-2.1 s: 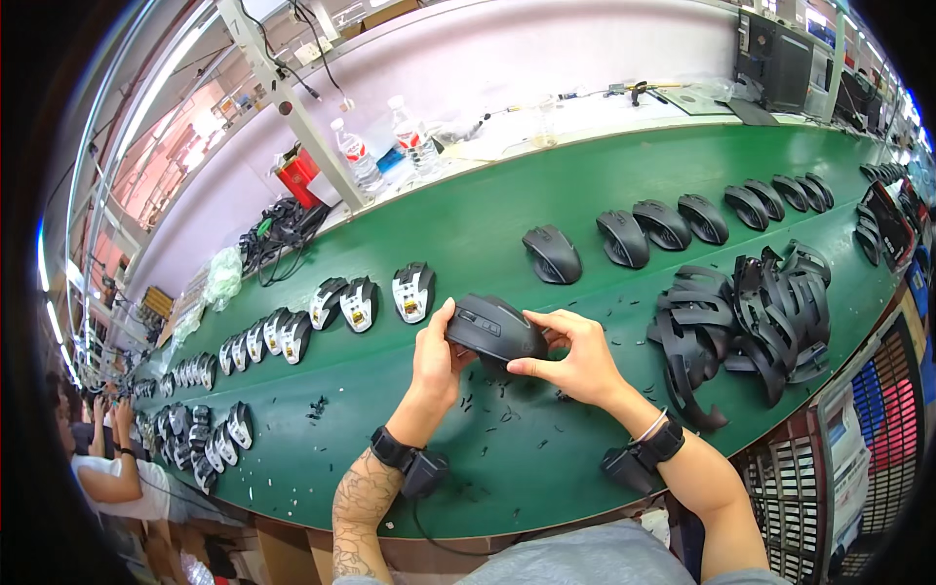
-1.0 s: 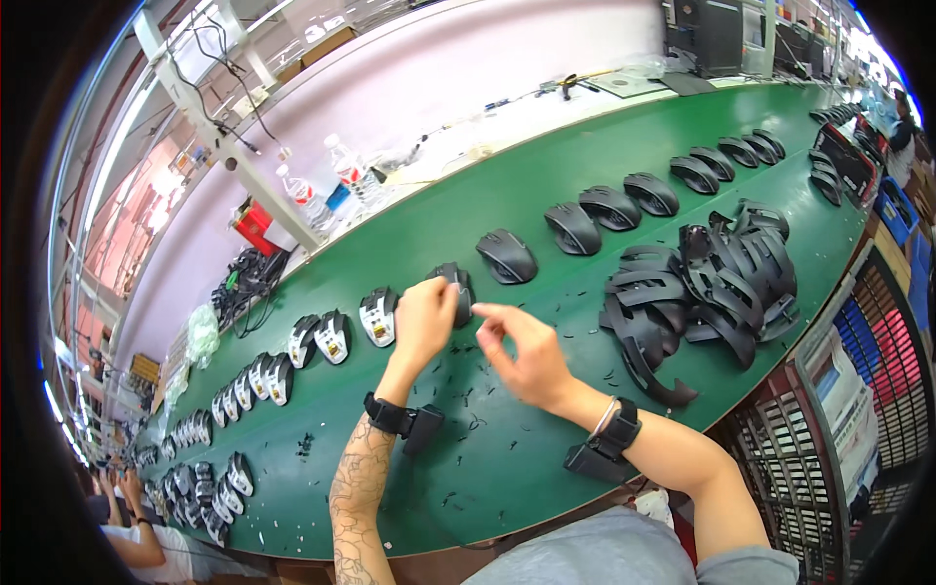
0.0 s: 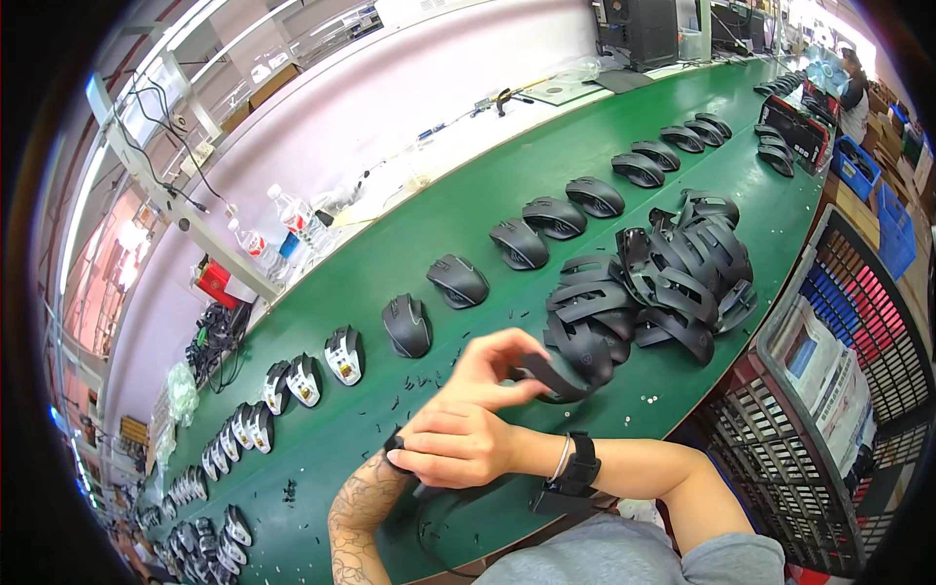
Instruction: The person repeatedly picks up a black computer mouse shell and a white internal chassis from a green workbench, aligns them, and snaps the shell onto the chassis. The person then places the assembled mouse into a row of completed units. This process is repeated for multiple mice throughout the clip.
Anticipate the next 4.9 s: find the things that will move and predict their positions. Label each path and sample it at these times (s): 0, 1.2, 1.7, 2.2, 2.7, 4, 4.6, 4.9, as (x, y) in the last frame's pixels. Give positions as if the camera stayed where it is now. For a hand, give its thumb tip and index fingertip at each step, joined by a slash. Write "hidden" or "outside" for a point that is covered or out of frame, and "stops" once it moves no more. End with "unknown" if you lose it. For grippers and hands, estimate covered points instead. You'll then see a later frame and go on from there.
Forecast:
black mouse shell: (556, 374) (419, 360) (418, 358) (386, 367) (368, 374) (344, 386) (351, 386) (354, 387)
white mouse chassis: (345, 355) (357, 351) (360, 352) (401, 373) (410, 373) hidden hidden hidden
left hand: (544, 389)/(544, 359) (347, 320)/(329, 325) (367, 334)/(332, 338) (399, 385)/(395, 360) (418, 398)/(371, 352) (391, 381)/(371, 363) (390, 383)/(375, 366) (347, 371)/(370, 365)
right hand: (418, 466)/(396, 451) (433, 382)/(423, 339) (440, 382)/(427, 348) (424, 387)/(428, 325) (425, 386)/(427, 323) (424, 378)/(436, 337) (430, 366)/(438, 372) (420, 409)/(423, 345)

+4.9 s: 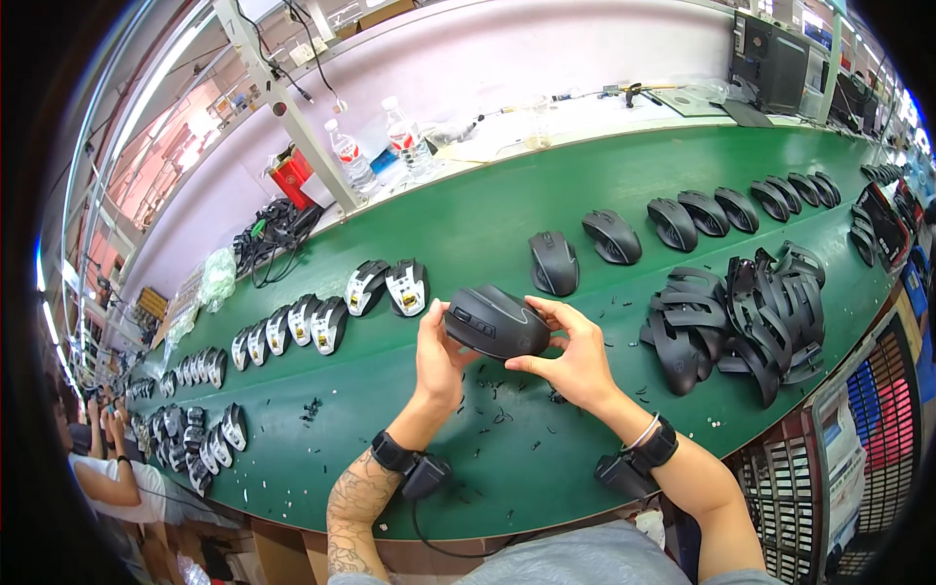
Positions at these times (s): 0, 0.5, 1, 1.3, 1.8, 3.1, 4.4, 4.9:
black mouse shell: (496, 322) (486, 325) (507, 285) (534, 269) stops
black mouse shell: hidden hidden (692, 309) (692, 309) (693, 305) (518, 337) (531, 320) (507, 322)
white mouse chassis: (408, 287) (408, 287) (408, 287) (408, 287) (408, 287) (408, 287) (448, 286) (477, 318)
left hand: (438, 303)/(463, 304) (447, 303)/(489, 327) (483, 287)/(484, 310) (551, 278)/(538, 272) (671, 333)/(679, 291) (486, 322)/(498, 330) (464, 276)/(413, 259) (459, 284)/(480, 290)
right hand: (507, 364)/(528, 301) (522, 333)/(513, 327) (528, 330)/(561, 301) (527, 352)/(538, 314) (526, 373)/(522, 355) (526, 362)/(521, 310) (528, 347)/(527, 298) (511, 363)/(524, 296)

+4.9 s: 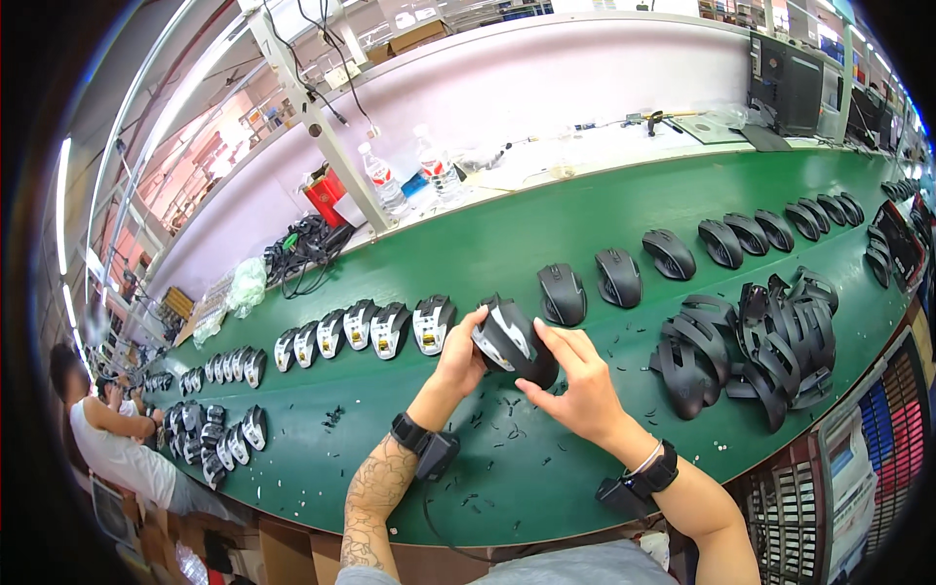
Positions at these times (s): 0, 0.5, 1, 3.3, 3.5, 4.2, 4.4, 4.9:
black mouse shell: (524, 342) (524, 346) (503, 337) (511, 344) (521, 330) (521, 338) (522, 335) (530, 330)
left hand: (482, 307)/(502, 313) (517, 342)/(503, 323) (510, 340)/(481, 317) (460, 300)/(492, 325) (512, 337)/(514, 372) (504, 334)/(503, 363) (512, 333)/(518, 362) (523, 345)/(531, 365)
right hand: (527, 382)/(541, 320) (532, 381)/(543, 329) (534, 363)/(550, 326) (523, 384)/(529, 338) (530, 365)/(531, 339) (533, 356)/(544, 366) (534, 355)/(541, 363) (536, 352)/(548, 342)

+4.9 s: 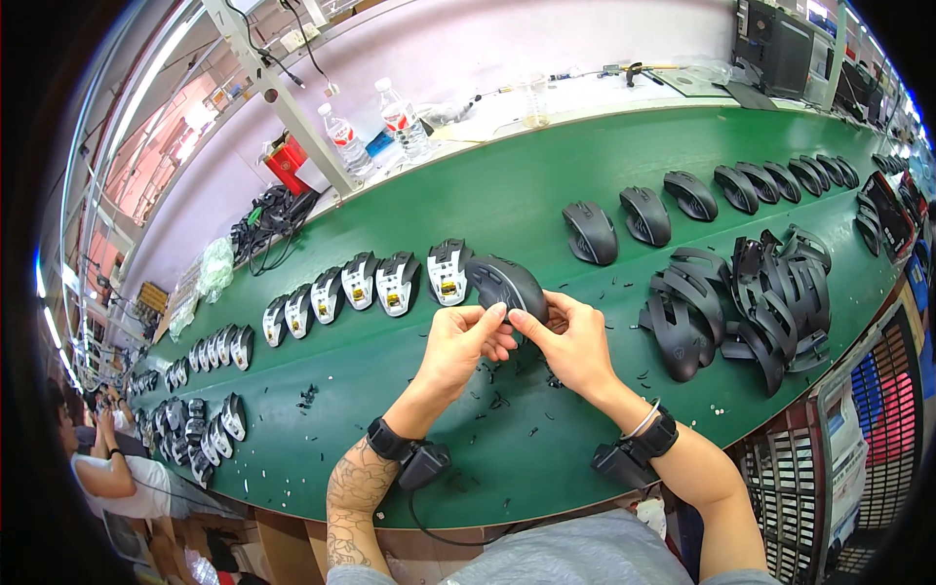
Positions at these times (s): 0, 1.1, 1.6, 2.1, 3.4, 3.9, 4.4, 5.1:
black mouse shell: (507, 288) hidden hidden hidden (588, 226) stops
black mouse shell: (682, 300) (692, 294) (705, 285) (561, 267) (559, 274) (520, 283) (522, 292) (497, 284)
white mouse chassis: (449, 271) (449, 271) (449, 271) hidden (495, 252) (490, 287) (499, 297) hidden
left hand: (500, 305)/(511, 327) (672, 302)/(681, 260) (674, 304)/(692, 256) (550, 311)/(551, 239) (514, 274)/(478, 201) (459, 254)/(495, 255) (520, 295)/(497, 270) (483, 281)/(486, 264)
right hand: (515, 313)/(527, 300) (508, 371)/(531, 358) (512, 358)/(527, 348) (558, 308)/(561, 235) (549, 301)/(556, 249) (519, 325)/(539, 267) (521, 331)/(536, 274) (541, 287)/(541, 309)

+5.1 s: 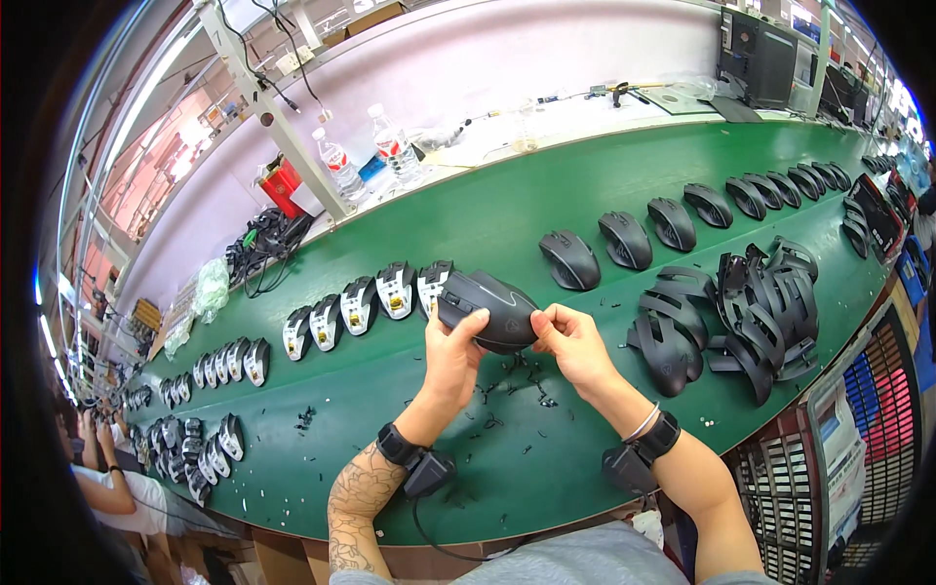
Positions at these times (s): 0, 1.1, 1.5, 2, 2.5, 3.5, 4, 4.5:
black mouse shell: (488, 310) (546, 297) (528, 274) (536, 276) (581, 257) stops
black mouse shell: (673, 312) (673, 312) (668, 304) (663, 303) (582, 282) (555, 296) (547, 299) (513, 313)
white mouse chassis: (433, 285) (433, 285) (433, 285) (433, 285) (433, 285) (479, 282) (483, 307) (491, 321)
left hand: (475, 306)/(478, 290) (506, 306)/(518, 331) (506, 277)/(501, 294) (528, 292)/(501, 280) (550, 271)/(558, 283) (490, 279)/(458, 248) (483, 285)/(473, 278) (470, 293)/(492, 290)
right hand: (531, 311)/(531, 332) (528, 313)/(560, 300) (652, 309)/(663, 281) (658, 313)/(672, 279) (578, 304)/(594, 257) (556, 321)/(550, 279) (548, 330)/(540, 291) (516, 350)/(534, 296)

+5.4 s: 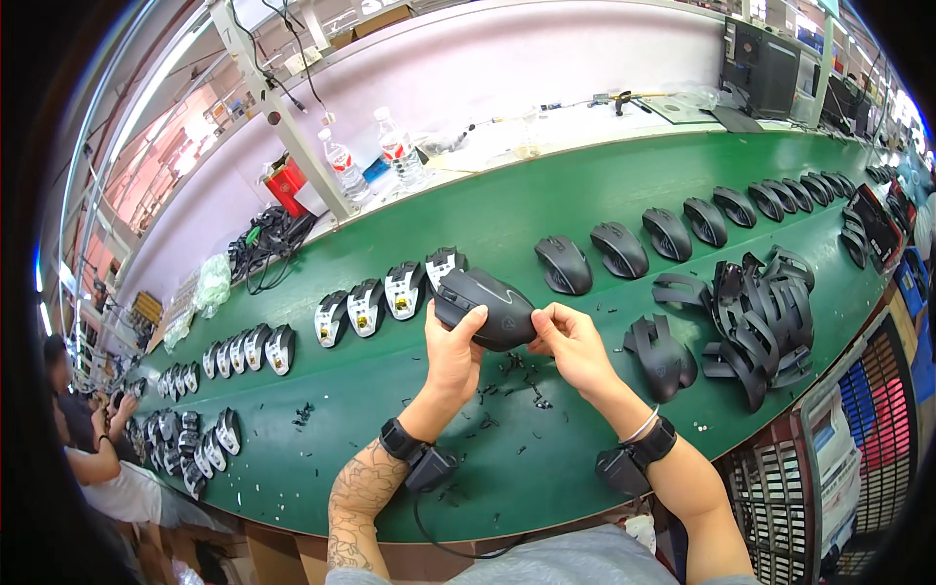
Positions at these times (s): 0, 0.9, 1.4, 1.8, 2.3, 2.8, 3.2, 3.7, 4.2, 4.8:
black mouse shell: (486, 307) (489, 317) (520, 291) (525, 265) stops
black mouse shell: (661, 357) (661, 357) (661, 357) (646, 353) (600, 313) (553, 306) (551, 302) (552, 299) (516, 310) (495, 299)
white mouse chassis: (445, 268) (445, 268) (445, 268) (445, 268) (445, 268) (445, 268) (475, 265) (497, 263) (498, 312) hidden
left hand: (480, 306)/(467, 286) (435, 278)/(462, 287) (500, 305)/(510, 329) (512, 266)/(513, 288) (556, 294)/(567, 321) (532, 277)/(534, 314) (488, 263)/(445, 240) (517, 263)/(492, 239) (491, 288)/(505, 282) (497, 296)/(487, 270)
right hand: (530, 310)/(530, 331) (504, 358)/(521, 299) (526, 324)/(552, 295) (628, 357)/(659, 317) (596, 344)/(616, 281) (550, 338)/(560, 273) (554, 328)/(557, 288) (550, 331)/(553, 281) (517, 344)/(536, 286) (535, 306)/(535, 319)

